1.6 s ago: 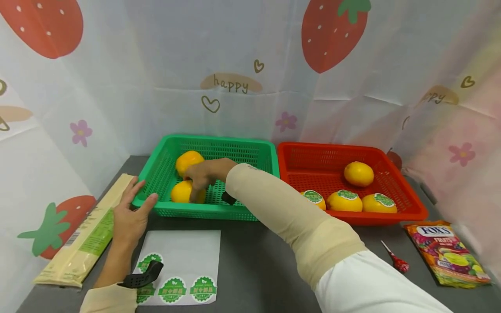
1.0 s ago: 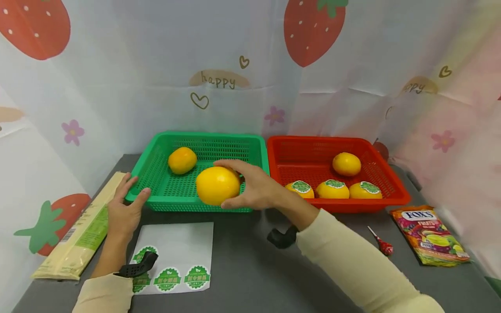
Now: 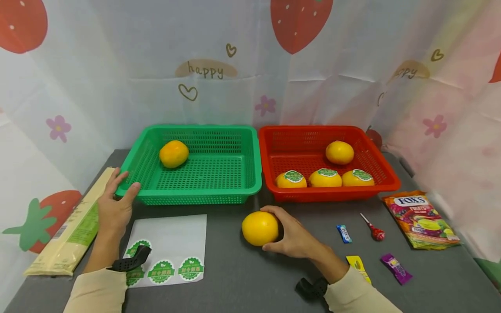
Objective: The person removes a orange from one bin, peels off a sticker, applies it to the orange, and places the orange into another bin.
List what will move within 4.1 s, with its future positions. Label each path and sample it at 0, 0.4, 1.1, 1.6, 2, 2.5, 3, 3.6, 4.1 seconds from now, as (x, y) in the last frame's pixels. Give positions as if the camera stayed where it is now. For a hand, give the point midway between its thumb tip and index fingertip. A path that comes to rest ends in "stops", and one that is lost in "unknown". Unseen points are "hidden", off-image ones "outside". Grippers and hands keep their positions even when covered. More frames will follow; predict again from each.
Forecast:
round green and white sticker: (139, 249) (139, 249) (139, 249) (138, 249) (138, 241) (216, 232) (258, 224) (265, 226) (266, 225)
left hand: (139, 176) (140, 171) (150, 228) (144, 239) (141, 231) (211, 217) (253, 210) (260, 212) (260, 213)

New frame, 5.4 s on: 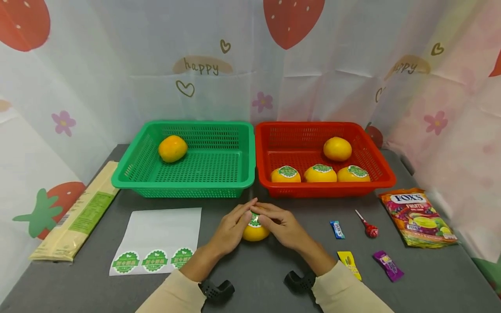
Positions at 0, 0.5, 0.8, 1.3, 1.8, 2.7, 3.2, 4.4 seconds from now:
orange: (254, 226) (255, 225) (256, 225) (255, 223) (255, 223) (257, 224) (300, 169) (305, 157)
round green and white sticker: (254, 219) (255, 217) (256, 217) (256, 214) (256, 216) (258, 218) (301, 161) (308, 150)
left hand: (251, 202) (249, 202) (250, 203) (251, 207) (253, 212) (261, 218) (298, 166) (304, 148)
right hand: (253, 209) (254, 206) (256, 206) (254, 206) (319, 177) (364, 176) stops

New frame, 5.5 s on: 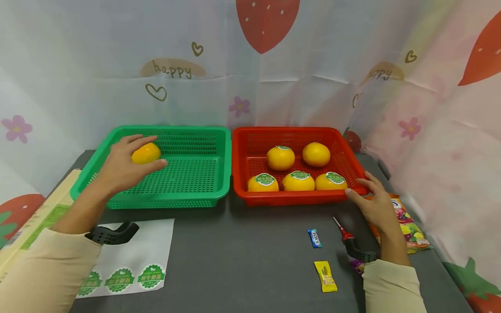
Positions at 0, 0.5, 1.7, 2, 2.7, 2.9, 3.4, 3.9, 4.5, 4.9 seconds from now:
orange: (146, 155) (146, 155) (146, 155) (146, 155) (146, 155) (146, 155) (142, 158) (150, 185) (167, 167) (195, 175)
left hand: (165, 151) (115, 166) (103, 178) stops
right hand: (342, 182) (342, 182) (268, 151) (218, 144) (159, 147) (155, 151) (149, 150) (146, 178) (164, 162) (195, 171)

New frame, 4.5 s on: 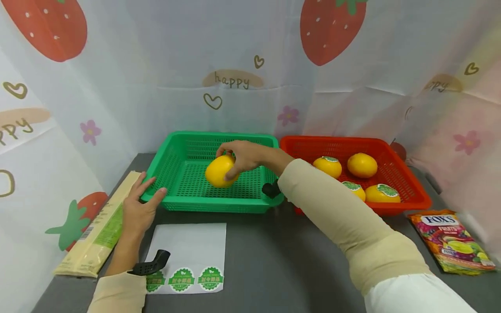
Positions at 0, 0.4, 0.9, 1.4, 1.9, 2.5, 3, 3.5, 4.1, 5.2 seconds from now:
orange: (222, 172) (257, 182) (296, 224) (295, 242) (294, 248) (293, 249) (291, 248) (292, 248) (294, 247) (293, 244)
round green and white sticker: (210, 278) (210, 278) (210, 278) (210, 278) (211, 279) (212, 270) (267, 241) (295, 242) (293, 241) (294, 234)
left hand: (163, 181) (165, 181) (177, 179) (215, 241) (216, 262) (215, 253) (265, 226) (290, 228) (296, 230) (285, 221)
right hand: (220, 168) (257, 178) (294, 218) (293, 234) (290, 240) (289, 240) (288, 239) (288, 241) (289, 238) (295, 225)

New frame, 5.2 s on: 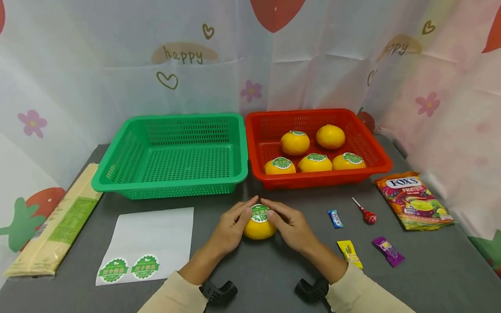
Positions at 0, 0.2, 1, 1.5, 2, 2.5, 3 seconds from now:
orange: (259, 223) (259, 223) (259, 223) (258, 223) (258, 223) (270, 179) (280, 145)
round green and white sticker: (260, 213) (261, 213) (260, 215) (257, 216) (257, 215) (267, 174) (281, 138)
left hand: (251, 201) (252, 202) (255, 207) (254, 210) (259, 214) (271, 173) (281, 140)
right hand: (261, 203) (261, 204) (290, 190) (365, 153) (362, 162) stops

